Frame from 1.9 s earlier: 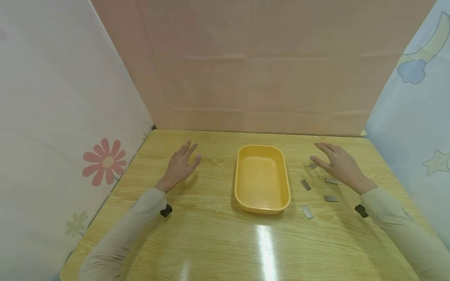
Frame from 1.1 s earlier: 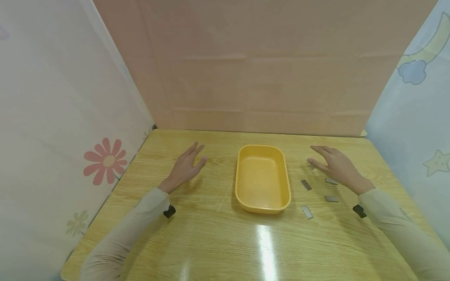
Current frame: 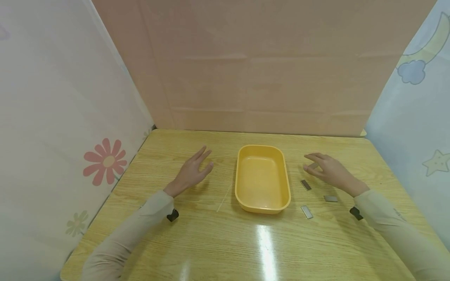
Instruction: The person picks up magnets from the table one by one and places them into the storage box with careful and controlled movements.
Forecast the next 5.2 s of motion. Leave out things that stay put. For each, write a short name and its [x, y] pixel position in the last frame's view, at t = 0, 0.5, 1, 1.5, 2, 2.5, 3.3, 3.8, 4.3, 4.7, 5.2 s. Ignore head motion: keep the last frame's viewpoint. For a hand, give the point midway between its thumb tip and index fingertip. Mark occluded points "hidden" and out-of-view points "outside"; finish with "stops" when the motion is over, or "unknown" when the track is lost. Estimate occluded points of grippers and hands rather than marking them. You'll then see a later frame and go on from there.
left hand: [214, 158] [219, 160] [224, 164] [228, 165] [230, 166] [232, 167] [236, 168] [238, 170] [239, 171] stops

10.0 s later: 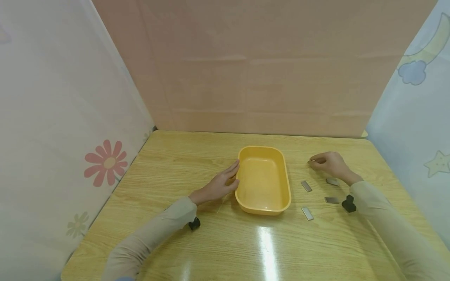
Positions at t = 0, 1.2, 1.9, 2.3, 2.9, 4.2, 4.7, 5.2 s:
small rectangular silver magnet: [312, 161] [311, 161] [306, 161] [301, 161] [298, 161] [288, 166] [284, 169] [281, 171]
right hand: [317, 162] [319, 158] [313, 158] [308, 157] [304, 157] [294, 163] [290, 166] [287, 169]

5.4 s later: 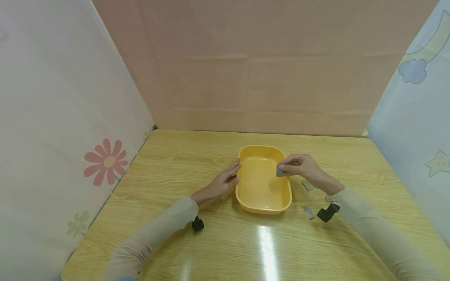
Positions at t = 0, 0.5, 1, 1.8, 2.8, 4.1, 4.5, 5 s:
small rectangular silver magnet: [279, 171] [274, 173] [271, 175] [265, 178] [256, 184] [248, 191] [248, 193] [247, 196]
right hand: [286, 169] [281, 171] [277, 174] [271, 177] [261, 181] [254, 188] [253, 191] [252, 194]

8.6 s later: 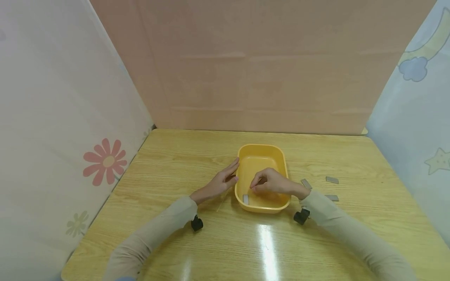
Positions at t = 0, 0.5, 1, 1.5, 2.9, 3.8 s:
right hand: [256, 191] [257, 190] [259, 189] [261, 187] [269, 185] [273, 183]

